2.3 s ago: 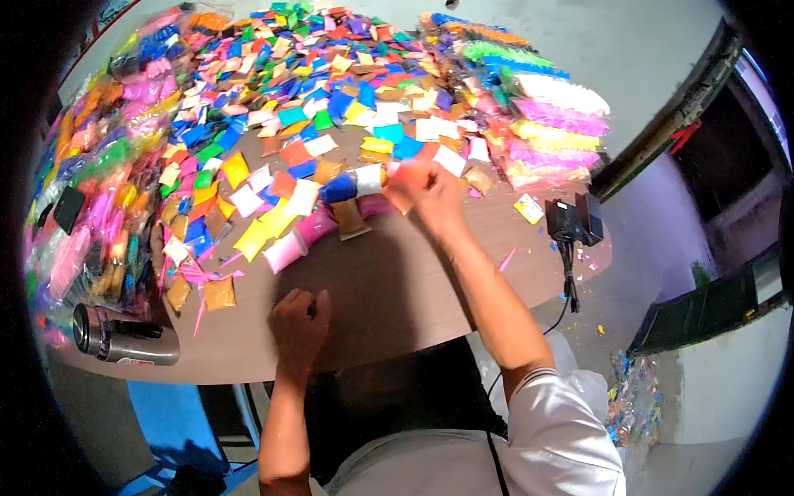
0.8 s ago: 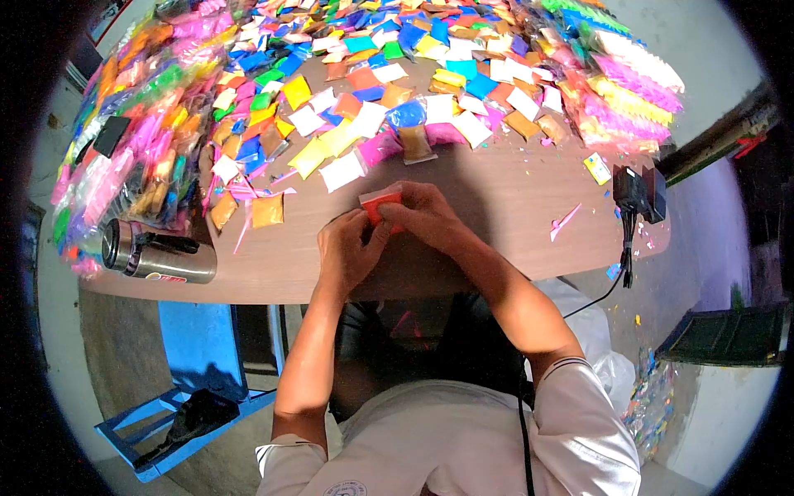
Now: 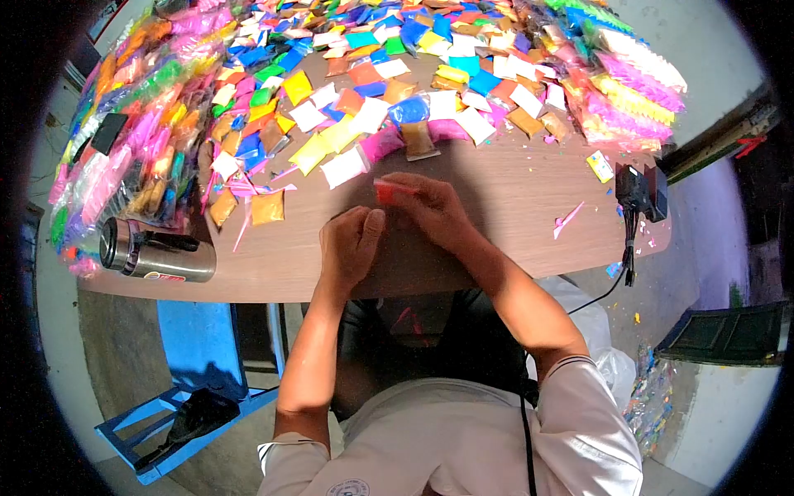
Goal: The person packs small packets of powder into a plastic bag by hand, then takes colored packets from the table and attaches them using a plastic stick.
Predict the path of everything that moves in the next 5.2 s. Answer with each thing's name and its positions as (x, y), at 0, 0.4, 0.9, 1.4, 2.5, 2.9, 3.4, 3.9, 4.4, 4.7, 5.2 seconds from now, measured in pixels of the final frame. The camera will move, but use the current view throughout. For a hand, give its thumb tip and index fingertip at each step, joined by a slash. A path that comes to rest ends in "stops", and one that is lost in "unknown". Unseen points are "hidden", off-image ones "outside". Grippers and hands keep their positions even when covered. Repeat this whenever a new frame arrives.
red powder packet: (390, 192) (385, 198) (380, 205) (391, 207) stops
left hand: (381, 213)/(372, 226) (373, 207)/(369, 225) (370, 207)/(371, 224) (376, 212)/(372, 224) (378, 212)/(372, 226) (377, 212)/(369, 225) (381, 213)/(370, 227) (380, 214)/(369, 229) (366, 204)/(363, 229) (377, 211)/(368, 228) (381, 215)/(367, 229)
right hand: (396, 202)/(384, 184) (411, 213)/(389, 184) (398, 221)/(383, 208) (392, 196)/(393, 186) (391, 197)/(384, 204) (387, 202)/(383, 201) (394, 192)/(389, 190) (392, 197)/(387, 191) stops

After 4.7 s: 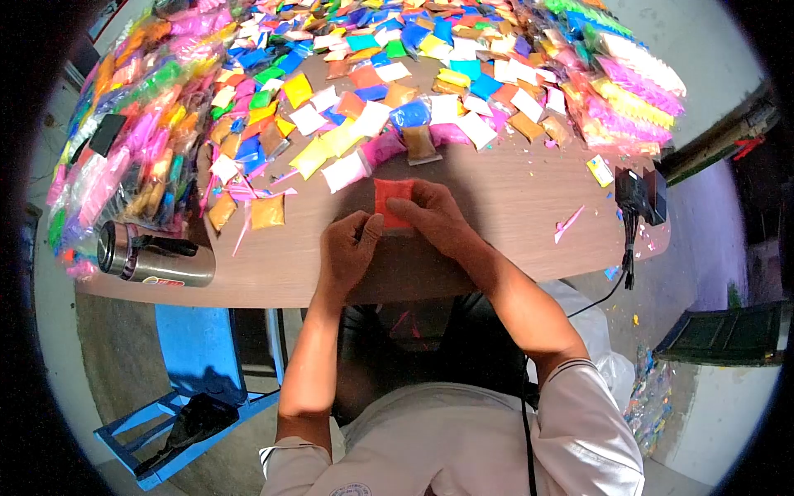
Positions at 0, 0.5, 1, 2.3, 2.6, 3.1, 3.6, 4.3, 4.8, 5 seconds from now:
red powder packet: (393, 206) (396, 210) (411, 179) (312, 217) stops
red powder packet: (350, 105) (350, 105) (350, 105) (350, 105) (348, 105) (349, 108) (359, 87) (405, 218) (387, 207) (389, 206)
left hand: (379, 216)/(369, 233) (383, 220)/(369, 234) (390, 224)/(375, 234) stops
right hand: (391, 203)/(387, 198) (394, 200)/(387, 202) (412, 172)/(410, 166) (331, 143)/(334, 134) (345, 110)/(351, 101) (343, 114)/(360, 103) (369, 71)/(355, 77) (397, 217)/(385, 213) (387, 216)/(383, 209) (388, 215)/(385, 211)

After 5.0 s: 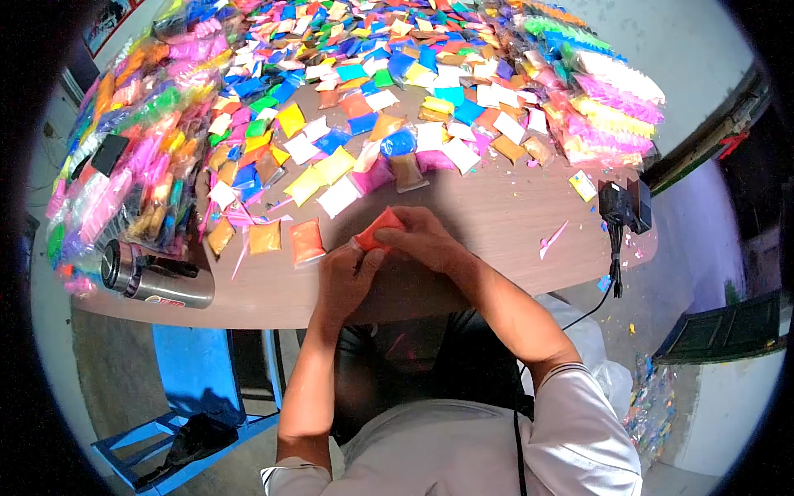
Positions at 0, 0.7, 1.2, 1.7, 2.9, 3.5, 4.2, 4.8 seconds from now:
right hand: (378, 239)/(375, 236) (383, 232)/(375, 226) (385, 215)/(377, 233) (380, 231)/(369, 225) (380, 239)/(374, 229) (382, 230)/(375, 227) (376, 226)/(370, 222) (378, 233)/(374, 225)

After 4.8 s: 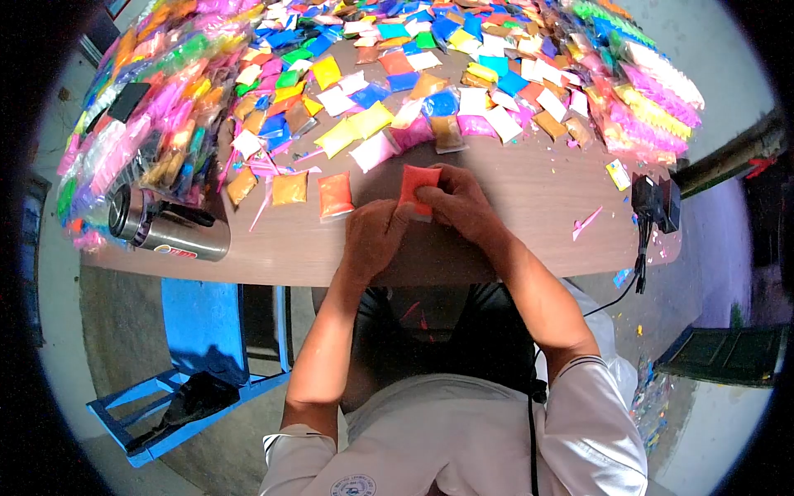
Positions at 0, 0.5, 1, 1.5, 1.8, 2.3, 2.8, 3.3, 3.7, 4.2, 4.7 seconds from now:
red powder packet: (418, 191) (357, 169) (332, 190) stops
red powder packet: (531, 93) (531, 93) (531, 93) (531, 93) (531, 93) (531, 93) (529, 92) (529, 93) (513, 118) (413, 200) (416, 207)
left hand: (410, 205)/(398, 219) (416, 214)/(402, 213) (410, 222)/(403, 205) (416, 225)/(405, 200) (417, 221)/(406, 193) (412, 216)/(404, 208) (417, 210)/(400, 221) (416, 208)/(397, 221) (419, 211)/(398, 222) (415, 207)/(404, 215) (416, 208)/(403, 215)
right hand: (416, 191)/(412, 183) (360, 160)/(362, 148) (334, 188)/(341, 172) (329, 215)/(320, 169) (339, 214)/(332, 179) (343, 191)/(341, 165) (541, 92)/(547, 87) (535, 105)/(542, 90) (525, 114)/(521, 105) (417, 201)/(410, 185) (422, 199)/(413, 191)

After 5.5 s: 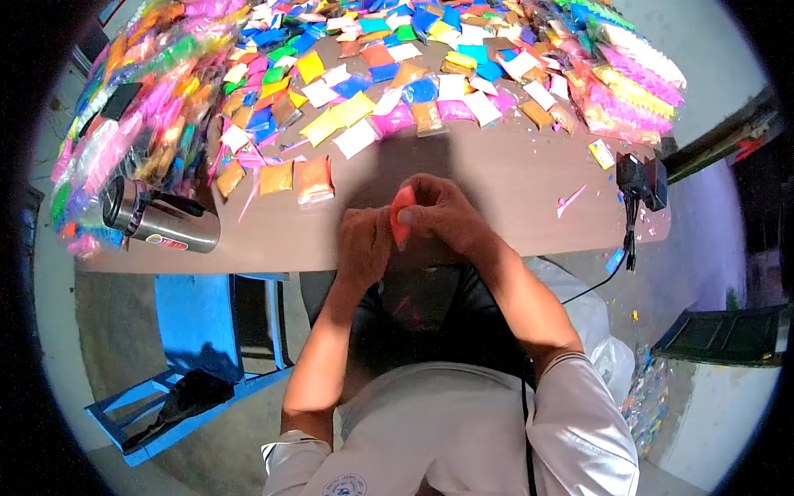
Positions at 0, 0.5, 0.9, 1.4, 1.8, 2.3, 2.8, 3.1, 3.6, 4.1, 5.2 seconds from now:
red powder packet: (402, 216) (414, 229) (421, 244) (430, 265) (438, 260) (442, 253) stops
pink plastic stick: (571, 200) (571, 200) (571, 200) (567, 204) (562, 200) (502, 238) (499, 251) (480, 254) (485, 237) (489, 219) (470, 215)
left hand: (393, 212)/(393, 225) (401, 240)/(408, 252) (413, 254)/(410, 267) (417, 269)/(432, 291) (425, 266)/(443, 292) (428, 259)/(445, 285) (429, 258)/(446, 286) (433, 260)/(446, 287) (440, 261)/(450, 292) (438, 259)/(444, 294) (432, 266)/(438, 296)
right hand: (401, 216)/(397, 199) (415, 233)/(421, 225) (505, 206)/(506, 202) (571, 210)/(570, 200) (568, 208)/(571, 201) (512, 259)/(498, 234) (482, 249)/(469, 250) (466, 253)/(466, 247) (474, 230)/(477, 229) (474, 223)/(478, 220) (444, 219)/(451, 222)

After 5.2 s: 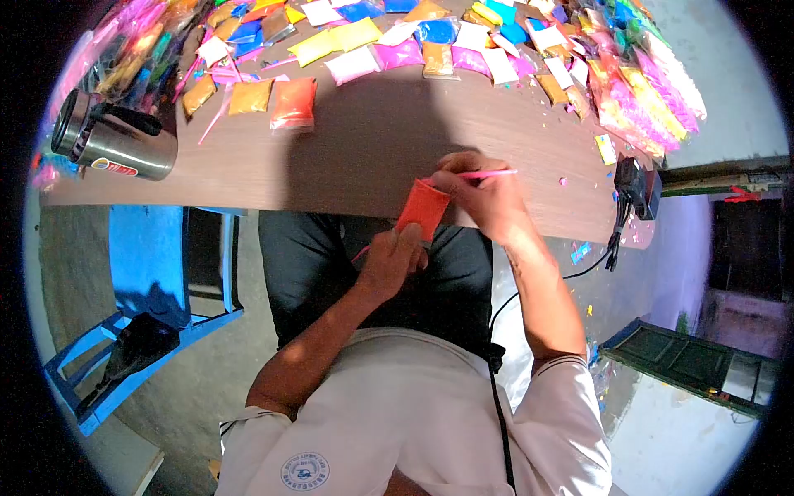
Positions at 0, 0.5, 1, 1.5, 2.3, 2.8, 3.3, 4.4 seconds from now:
red powder packet: (423, 210) (426, 207) (420, 203) (421, 204) (419, 204) (417, 204) (410, 202) (401, 185)
pink plastic stick: (473, 175) (480, 180) (482, 189) (467, 225) (466, 193) (451, 181) (443, 193) (439, 194)
left hand: (414, 224)/(415, 259) (399, 220)/(419, 253) (392, 205)/(416, 236) (419, 218)/(428, 255) (421, 214)/(419, 256) (422, 213)/(419, 256) (420, 217)/(414, 260) (421, 227)/(418, 258)
right hand: (441, 173)/(447, 178) (453, 179)/(448, 183) (450, 195)/(448, 198) (446, 215)/(453, 214) (446, 189)/(456, 188) (430, 181)/(441, 179) (422, 194)/(437, 195) (412, 189)/(418, 180)

